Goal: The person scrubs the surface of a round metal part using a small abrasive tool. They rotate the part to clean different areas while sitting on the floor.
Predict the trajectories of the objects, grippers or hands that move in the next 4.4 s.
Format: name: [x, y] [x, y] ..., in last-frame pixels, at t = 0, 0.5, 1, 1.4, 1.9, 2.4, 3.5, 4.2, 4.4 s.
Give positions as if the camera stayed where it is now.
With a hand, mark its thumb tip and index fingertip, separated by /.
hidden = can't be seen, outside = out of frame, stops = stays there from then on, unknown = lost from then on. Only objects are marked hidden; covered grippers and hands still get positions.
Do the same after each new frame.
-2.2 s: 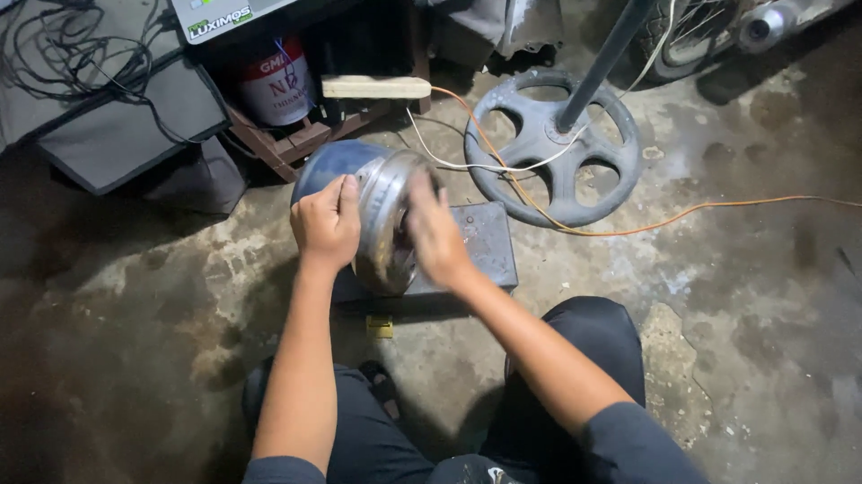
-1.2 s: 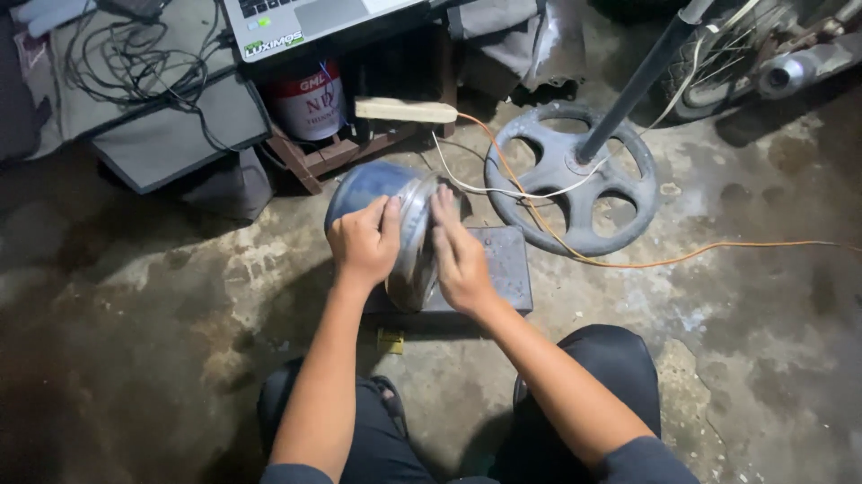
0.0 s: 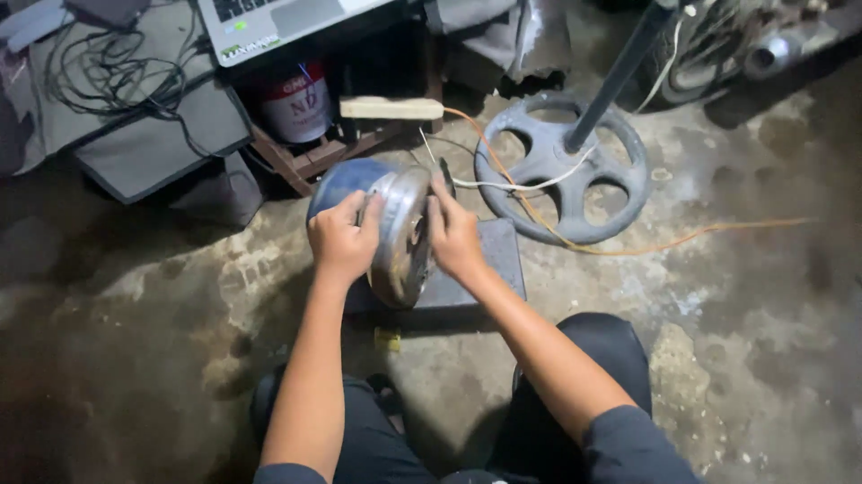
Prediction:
dark piece of sandpaper: [444, 186] [452, 196] [457, 198] [440, 197] [451, 195] [461, 183] [451, 207] [460, 195] [450, 185]
left hand: [380, 196]/[359, 226] [354, 200]/[354, 220] [360, 201]/[359, 226] [374, 194]/[362, 225] [400, 194]/[381, 228] [416, 201]/[398, 226] [396, 199]/[380, 226] [387, 197]/[372, 225] [391, 199]/[372, 229]
right hand: [432, 203]/[429, 182] [447, 207]/[442, 185] [432, 216]/[427, 184] [422, 215]/[417, 183] [430, 213]/[436, 187] [448, 202]/[449, 171] [445, 218]/[455, 194] [447, 228]/[428, 200] [435, 211]/[429, 201]

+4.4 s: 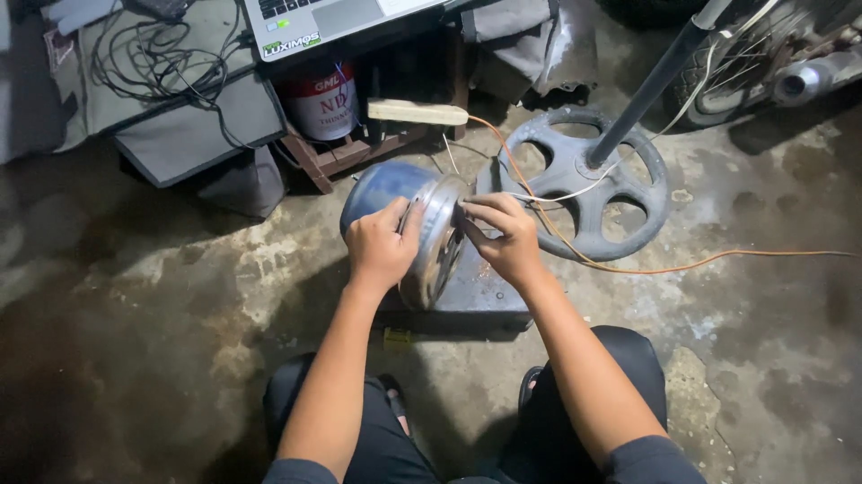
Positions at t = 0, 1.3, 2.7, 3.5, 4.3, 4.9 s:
dark piece of sandpaper: [482, 192] [461, 220] [470, 213] [463, 210] [456, 209] [463, 202]
left hand: [424, 203]/[402, 230] [414, 201]/[390, 227] [397, 201]/[373, 232] [406, 200]/[378, 227] [408, 201]/[379, 233] [414, 202]/[389, 231]
right hand: [464, 217]/[460, 207] [432, 265]/[457, 192] [449, 236]/[469, 179] [441, 242]/[447, 187] [445, 249]/[431, 206] [463, 227]/[445, 192]

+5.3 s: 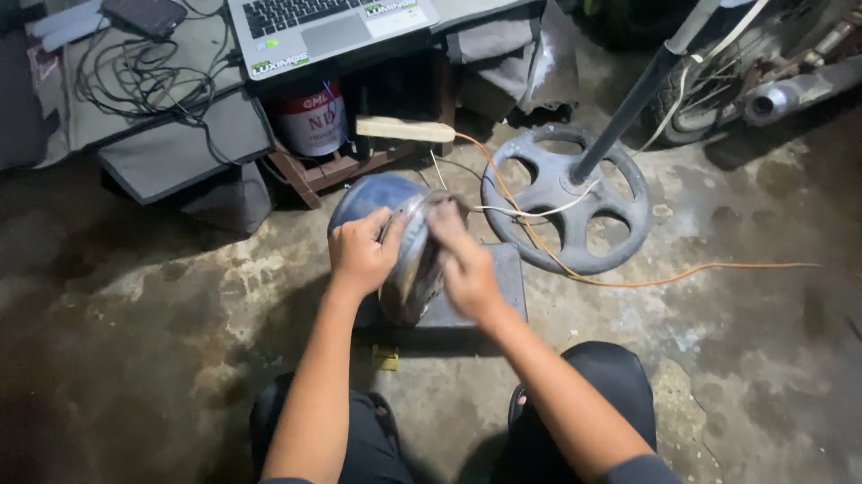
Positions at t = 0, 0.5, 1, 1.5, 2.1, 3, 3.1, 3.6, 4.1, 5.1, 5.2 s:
round metal part with blue housing: [396, 239] [394, 241] [398, 239] [401, 243] [405, 239] [412, 233] [413, 234] [413, 234] [417, 232] [396, 239] [399, 240]
dark piece of sandpaper: [450, 218] [445, 237] [458, 229] [466, 221] [466, 213] [456, 221] [473, 214] [478, 216] [487, 213] [454, 212] [468, 213]
right hand: [447, 252]/[425, 216] [453, 259]/[433, 218] [446, 226]/[453, 208] [457, 219]/[457, 202] [464, 215]/[458, 205] [445, 230]/[446, 218] [466, 217]/[463, 210] [476, 213]/[469, 214] [479, 209]/[477, 201] [435, 239]/[448, 192] [459, 224]/[464, 196]

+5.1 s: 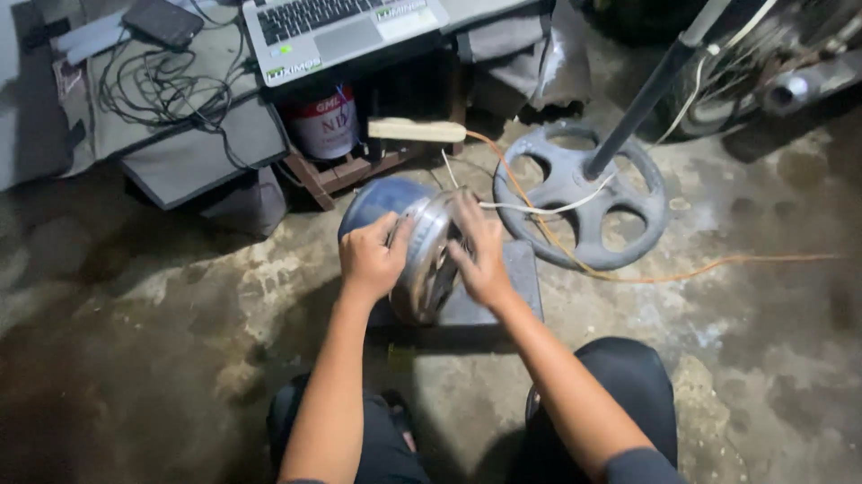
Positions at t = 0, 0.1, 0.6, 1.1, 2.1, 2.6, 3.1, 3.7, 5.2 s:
dark piece of sandpaper: [461, 215] [475, 215] [465, 212] [450, 216] [470, 216] [453, 209] [478, 218] [478, 214] [470, 211]
left hand: [413, 218]/[388, 248] [412, 218]/[390, 247] [404, 218]/[379, 249] [400, 218]/[378, 243] [393, 227]/[380, 250] [393, 224]/[384, 244] [412, 233]/[392, 255] [416, 231]/[388, 255] [412, 225]/[388, 248]
right hand: [443, 242]/[454, 195] [466, 227]/[471, 198] [455, 227]/[460, 192] [444, 240]/[446, 197] [465, 230]/[468, 201] [444, 239]/[450, 192] [466, 229]/[477, 203] [482, 220]/[470, 195] [460, 229]/[466, 195]

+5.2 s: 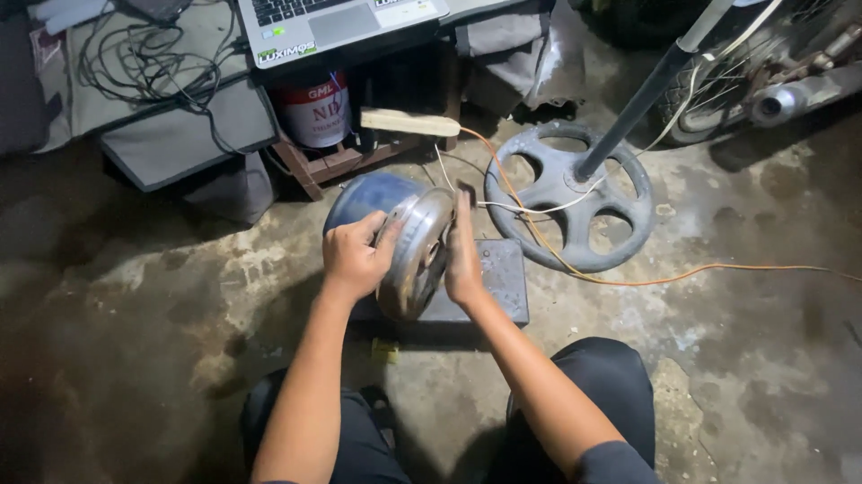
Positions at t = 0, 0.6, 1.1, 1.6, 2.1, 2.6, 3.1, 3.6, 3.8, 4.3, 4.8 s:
dark piece of sandpaper: [461, 208] [461, 204] [470, 215] [461, 215] [437, 201] [445, 210] [459, 209] [464, 212] [450, 211] [459, 209] [465, 215]
right hand: [450, 227]/[457, 192] [457, 220]/[460, 189] [476, 205]/[467, 188] [465, 193]/[456, 191] [441, 251]/[430, 195] [446, 232]/[443, 187] [456, 223]/[461, 192] [455, 223]/[460, 198] [440, 250]/[448, 198] [439, 250]/[456, 194] [437, 238]/[464, 201]

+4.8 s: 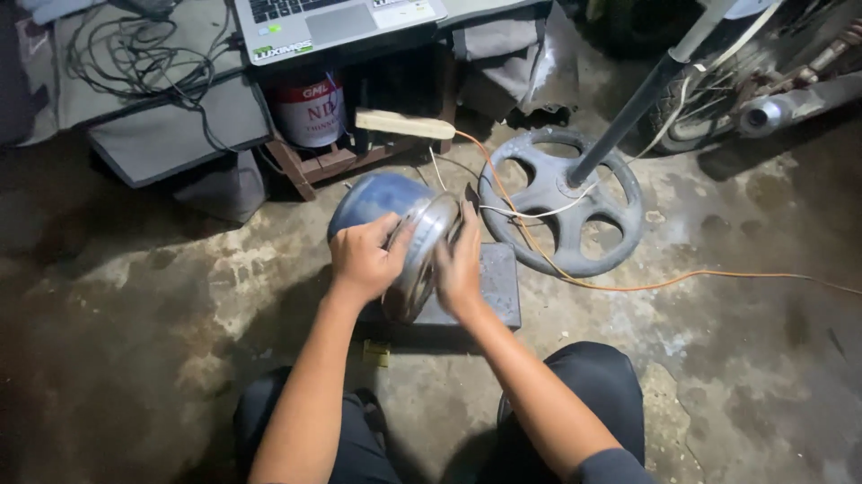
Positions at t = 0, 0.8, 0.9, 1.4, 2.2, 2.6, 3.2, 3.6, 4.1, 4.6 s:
dark piece of sandpaper: [463, 218] [459, 219] [453, 221] [449, 222] [445, 218] [452, 204] [439, 213] [436, 212] [424, 250] [445, 211]
left hand: [415, 224]/[386, 248] [413, 222]/[385, 244] [412, 222]/[383, 244] [413, 215]/[386, 243] [408, 213]/[386, 237] [407, 210]/[391, 228] [397, 214]/[385, 237] [395, 211]/[385, 231] [389, 210]/[388, 227] [403, 215]/[394, 238]
right hand: [435, 241]/[463, 204] [438, 249]/[460, 208] [426, 262]/[452, 209] [418, 281]/[444, 210] [410, 274]/[428, 222] [419, 246]/[441, 195] [395, 272]/[423, 210] [388, 278]/[421, 212] [375, 318]/[399, 248] [413, 256]/[429, 202]

